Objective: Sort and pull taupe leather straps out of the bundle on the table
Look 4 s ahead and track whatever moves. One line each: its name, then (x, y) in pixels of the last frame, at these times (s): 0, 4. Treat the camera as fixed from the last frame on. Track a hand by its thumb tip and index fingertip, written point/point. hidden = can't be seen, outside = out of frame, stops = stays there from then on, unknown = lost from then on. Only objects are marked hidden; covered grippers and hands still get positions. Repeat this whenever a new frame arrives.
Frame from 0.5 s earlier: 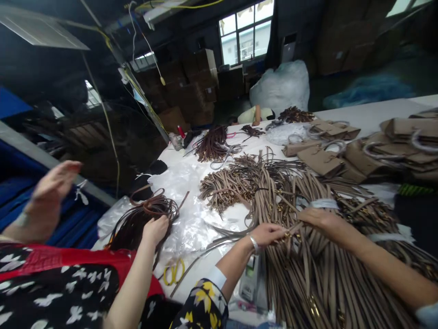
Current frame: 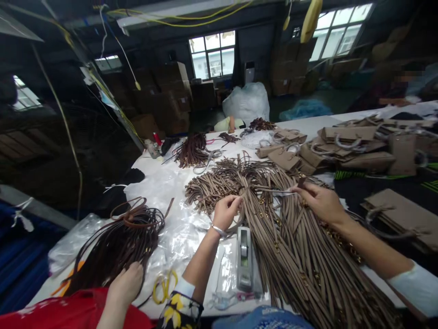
taupe leather strap with gold buckle: (267, 191) (265, 214)
left hand: (242, 198)/(245, 204) (248, 174)/(250, 176)
right hand: (296, 191)/(292, 187) (288, 216)/(281, 224)

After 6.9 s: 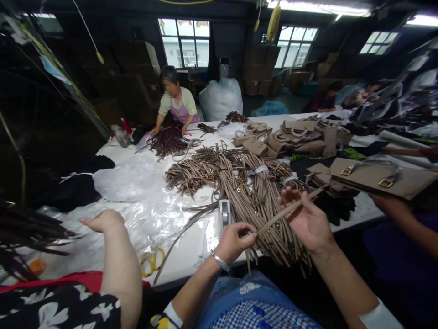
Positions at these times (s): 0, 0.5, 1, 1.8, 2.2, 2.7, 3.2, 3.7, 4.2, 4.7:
taupe leather strap with gold buckle: (261, 229) (242, 228) (228, 229) (227, 232) (224, 230) (224, 225) (225, 224) (227, 226) (231, 229) (230, 231)
left hand: (256, 236)/(257, 237) (236, 235)/(237, 235) (221, 234)/(226, 231) (222, 234)/(225, 232) (219, 232)/(222, 231) (218, 228)/(221, 229) (221, 226)/(222, 226) (223, 230)/(224, 226) (228, 232)/(226, 232) (230, 233)/(226, 232)
right hand: (303, 192)/(297, 192) (246, 220)/(241, 220) (240, 216)/(236, 215) (229, 230)/(224, 227) (225, 228)/(221, 226) (225, 223)/(220, 223) (229, 221)/(223, 219) (232, 224)/(230, 219) (237, 228)/(231, 228) (233, 236)/(228, 231)

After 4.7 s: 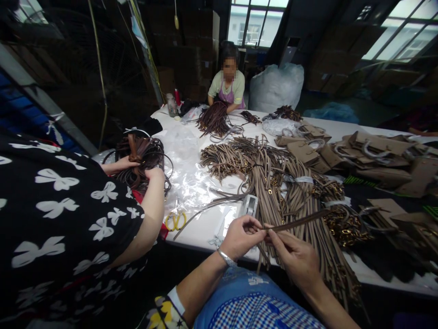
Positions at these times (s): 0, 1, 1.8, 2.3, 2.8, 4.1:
taupe leather strap with gold buckle: (268, 230) (267, 234) (272, 233) (274, 230) (271, 240) (277, 238)
left hand: (269, 232)/(262, 230) (273, 238)/(269, 234) (275, 240)/(274, 233) (273, 235)/(272, 227) (282, 248)/(278, 247) (280, 246)/(276, 235)
right hand: (271, 237)/(264, 229) (276, 236)/(258, 224) (276, 244)/(267, 217) (291, 244)/(279, 221) (277, 244)/(264, 227) (281, 239)/(285, 249)

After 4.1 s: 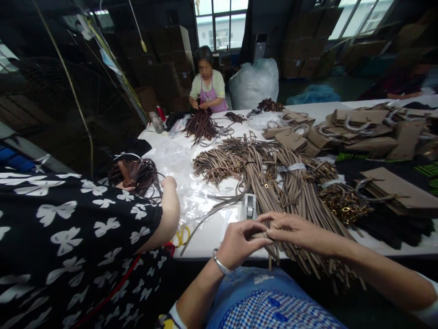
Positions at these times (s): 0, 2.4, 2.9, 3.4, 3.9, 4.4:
taupe leather strap with gold buckle: (268, 234) (258, 221) (254, 222) (258, 241) (263, 242) (264, 245)
left hand: (272, 242)/(269, 231) (244, 230)/(242, 218) (239, 234)/(237, 227) (258, 248)/(258, 239) (259, 247)/(260, 237) (266, 250)/(265, 239)
right hand: (270, 235)/(277, 243) (282, 213)/(290, 225) (274, 222)/(288, 239) (260, 238)/(275, 254) (269, 237)/(278, 248) (262, 241)/(272, 249)

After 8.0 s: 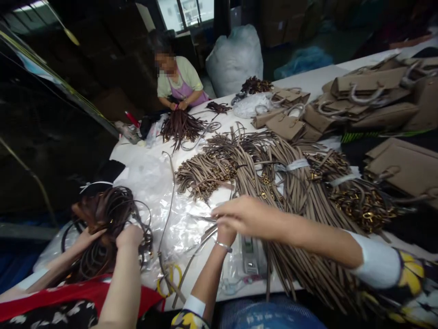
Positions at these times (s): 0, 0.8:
taupe leather strap with gold buckle: (171, 256) (177, 222)
right hand: (239, 218)/(232, 216) (253, 166)/(249, 167)

